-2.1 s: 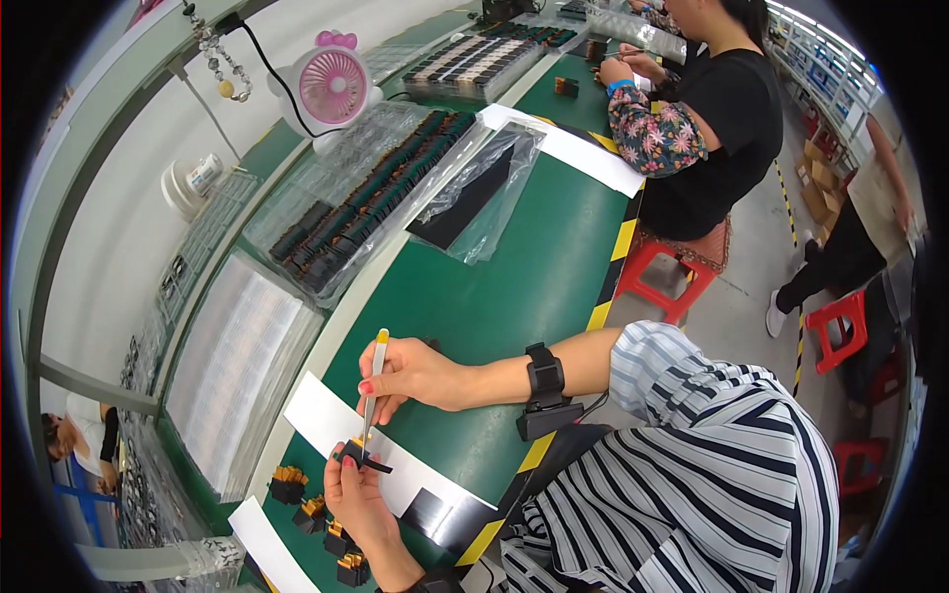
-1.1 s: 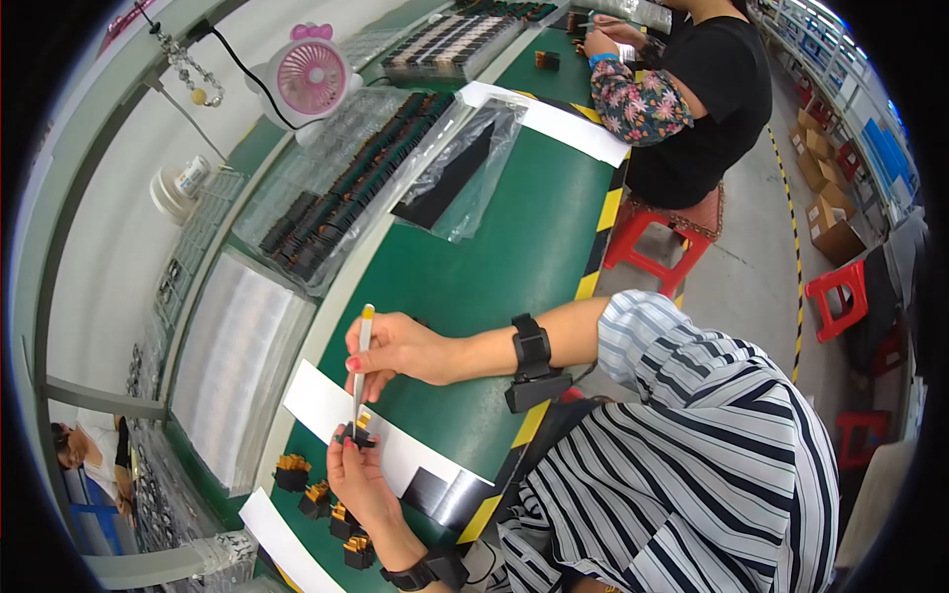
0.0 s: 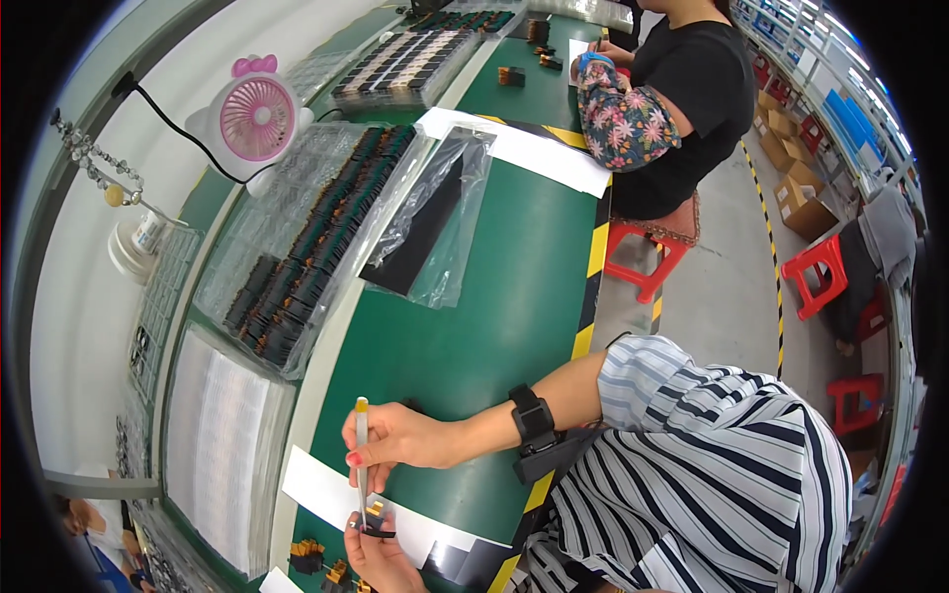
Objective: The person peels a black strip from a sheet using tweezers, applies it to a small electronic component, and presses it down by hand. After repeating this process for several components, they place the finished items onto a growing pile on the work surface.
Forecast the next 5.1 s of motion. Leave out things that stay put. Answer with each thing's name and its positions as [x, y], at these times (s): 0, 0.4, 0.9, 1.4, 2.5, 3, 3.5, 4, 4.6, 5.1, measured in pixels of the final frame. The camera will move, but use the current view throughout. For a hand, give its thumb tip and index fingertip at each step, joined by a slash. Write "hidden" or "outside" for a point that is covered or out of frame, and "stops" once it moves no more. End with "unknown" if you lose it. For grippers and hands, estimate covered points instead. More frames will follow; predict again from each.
metal tweezers with yellow end: [362, 457] [363, 462] [373, 461] [372, 462] [367, 451] [366, 450] [365, 448] [380, 472] [379, 483] [380, 469]
small black component with gold ribbon: [372, 522] [372, 518] [362, 510] [364, 508] [374, 506] [375, 507] [376, 506] [367, 515] [380, 502] [376, 507]
thin black adhesive strip: [380, 534] [393, 542] [397, 518] [393, 515] [385, 508] [385, 507] [386, 505] [360, 507] stops
left hand: [363, 527]/[355, 514] [362, 527]/[356, 512] [353, 517]/[346, 501] [358, 518]/[351, 501] [367, 516]/[359, 497] [369, 516]/[362, 498] [369, 515]/[365, 498] [365, 522]/[363, 519] [378, 507]/[376, 506] [376, 512]/[373, 511]
right hand: [353, 458]/[359, 453] [354, 466]/[355, 461] [363, 445]/[357, 436] [360, 449]/[361, 441] [358, 439]/[357, 433] [357, 436]/[360, 431] [357, 434]/[361, 429] [371, 490]/[364, 482] [373, 511]/[375, 510] [373, 494]/[375, 493]

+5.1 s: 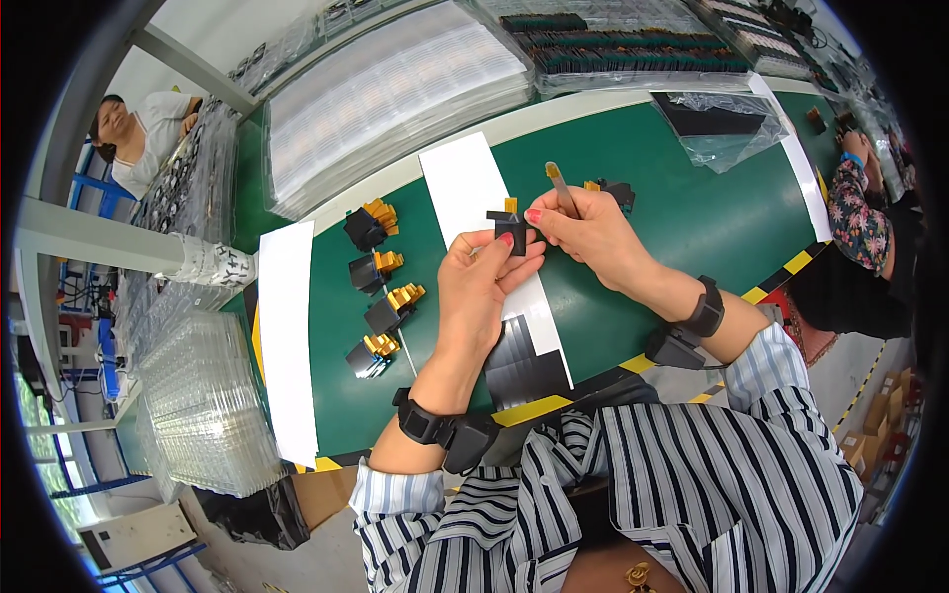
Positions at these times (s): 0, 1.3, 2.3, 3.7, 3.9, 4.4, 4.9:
left hand: [505, 236]/[500, 234] [515, 239]/[520, 230] [499, 228]/[506, 222] [513, 240]/[515, 223] [511, 237]/[514, 222] [501, 228]/[512, 227] [486, 224]/[497, 221]

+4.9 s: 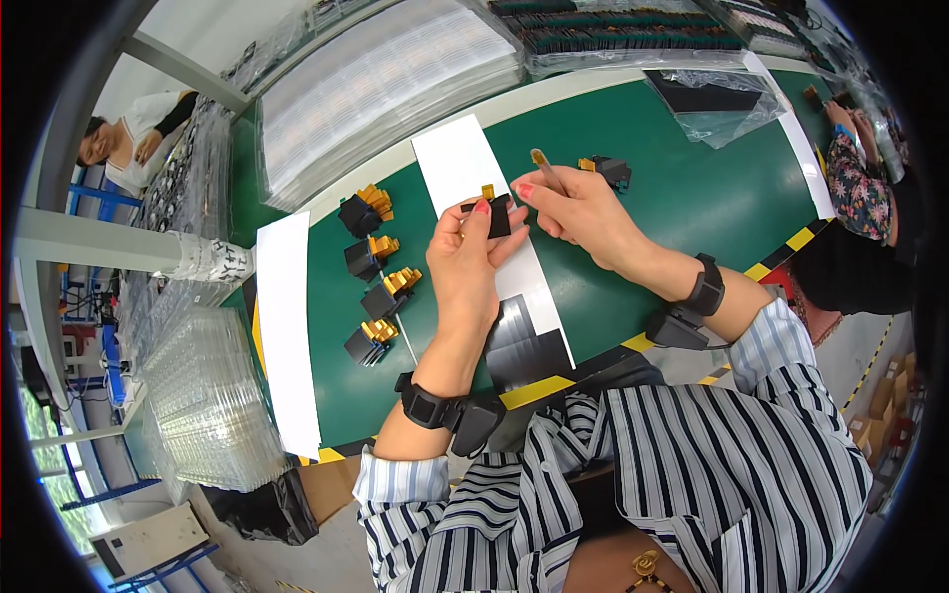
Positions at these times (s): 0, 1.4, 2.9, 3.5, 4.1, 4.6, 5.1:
small black component with gold ribbon: [494, 216] [515, 224] [505, 216] [503, 219] [481, 214] [504, 218] [504, 218]
thin black adhesive strip: [486, 203] [503, 206] [505, 203] [491, 208] [471, 204] [496, 205] [499, 188]
left hand: [481, 204]/[492, 201] [511, 216]/[517, 202] [501, 213]/[506, 198] [494, 208]/[507, 201] [470, 205]/[482, 195] [497, 210]/[511, 203] [506, 215]/[510, 200]

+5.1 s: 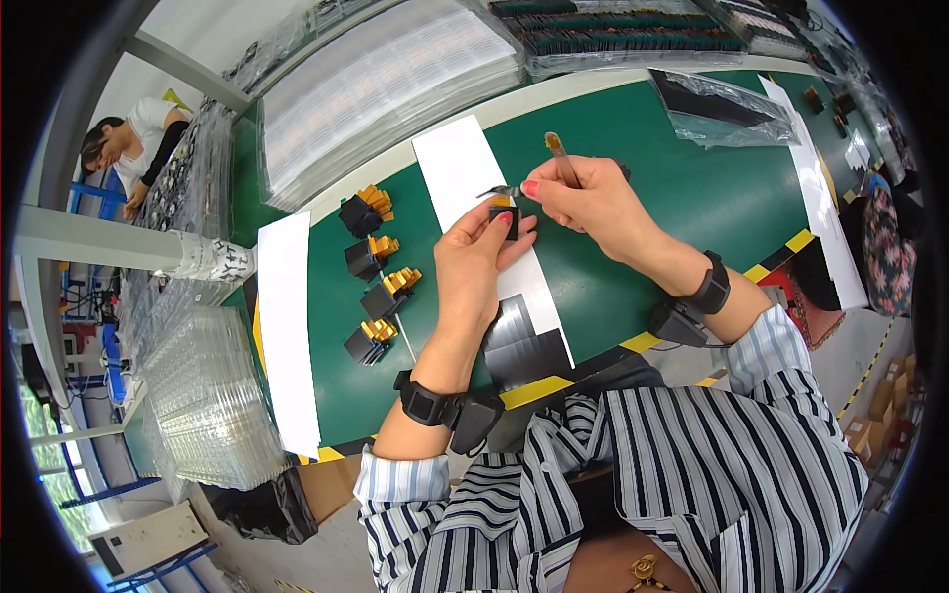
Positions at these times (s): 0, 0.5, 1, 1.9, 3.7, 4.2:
small black component with gold ribbon: [504, 219] [465, 213] [463, 218] [471, 223] [488, 216] [490, 217]
thin black adhesive strip: [500, 190] [498, 202] [491, 219] [524, 226] [502, 214] [503, 219]
left hand: [506, 216]/[511, 201] [484, 207]/[464, 186] [461, 202]/[463, 192] [468, 206]/[481, 198] [500, 216]/[497, 195] [499, 217]/[501, 198]
right hand: [532, 185]/[529, 194] [528, 191]/[527, 206] [571, 139]/[559, 162] [576, 147]/[564, 148] [567, 188]/[580, 175] [569, 185]/[579, 175]

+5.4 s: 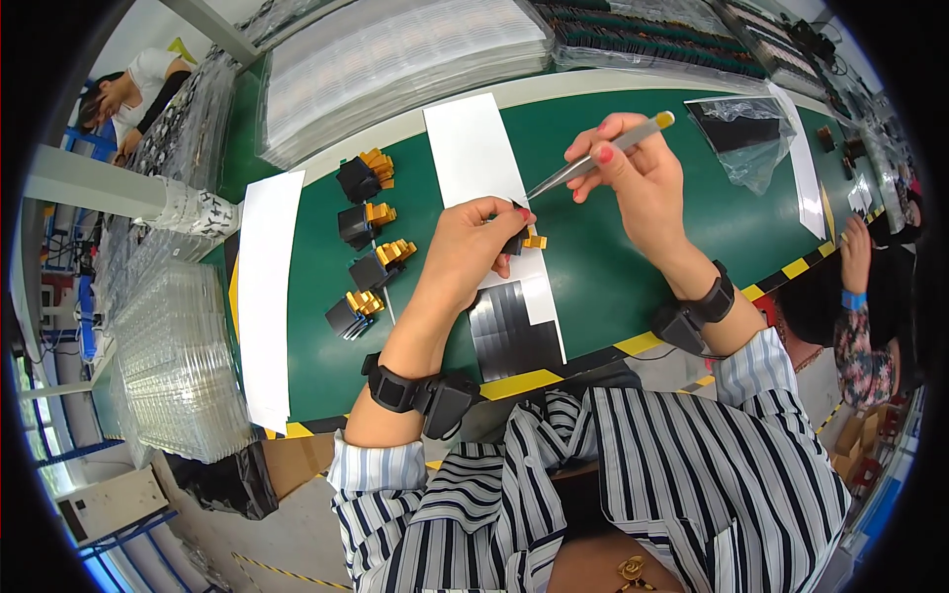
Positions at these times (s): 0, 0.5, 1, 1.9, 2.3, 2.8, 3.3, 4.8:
small black component with gold ribbon: [516, 240] [523, 242] [511, 233] [532, 252] [524, 216] stops
thin black adhesive strip: [520, 209] [529, 202] [557, 198] [542, 221] [554, 208] [540, 211] [540, 210] hidden
left hand: [523, 213]/[529, 226] [531, 215]/[539, 218] [514, 202]/[500, 173] [539, 237]/[551, 221] [517, 218]/[507, 175] [523, 216]/[521, 186] [520, 211]/[525, 194] [528, 219]/[531, 199]
right hand: [605, 141]/[597, 133] [602, 128]/[593, 124] [631, 116]/[623, 101] [609, 123]/[607, 119] [622, 119]/[615, 110] [614, 144]/[625, 118] [606, 161]/[626, 138] unknown

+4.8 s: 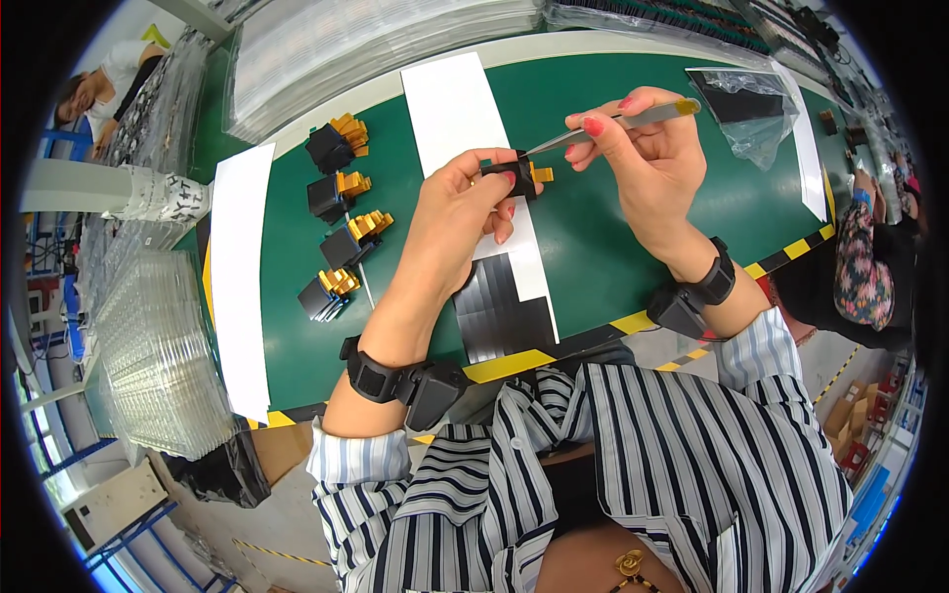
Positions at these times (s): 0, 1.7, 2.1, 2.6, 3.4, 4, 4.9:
metal tweezers with yellow end: hidden [558, 133] [559, 131] [569, 144] [582, 124] [565, 141] [633, 121]
small black component with gold ribbon: [512, 178] [496, 173] [501, 173] [506, 156] [524, 145] [519, 168] [628, 136]
thin black adhesive strip: hidden [489, 157] [493, 156] [505, 145] [510, 137] [511, 158] hidden
left hand: [516, 185]/[519, 163] [494, 158]/[494, 159] [498, 158]/[494, 156] [495, 156]/[489, 149] [483, 155]/[466, 144] [507, 168]/[505, 164] [488, 161]/[489, 142]

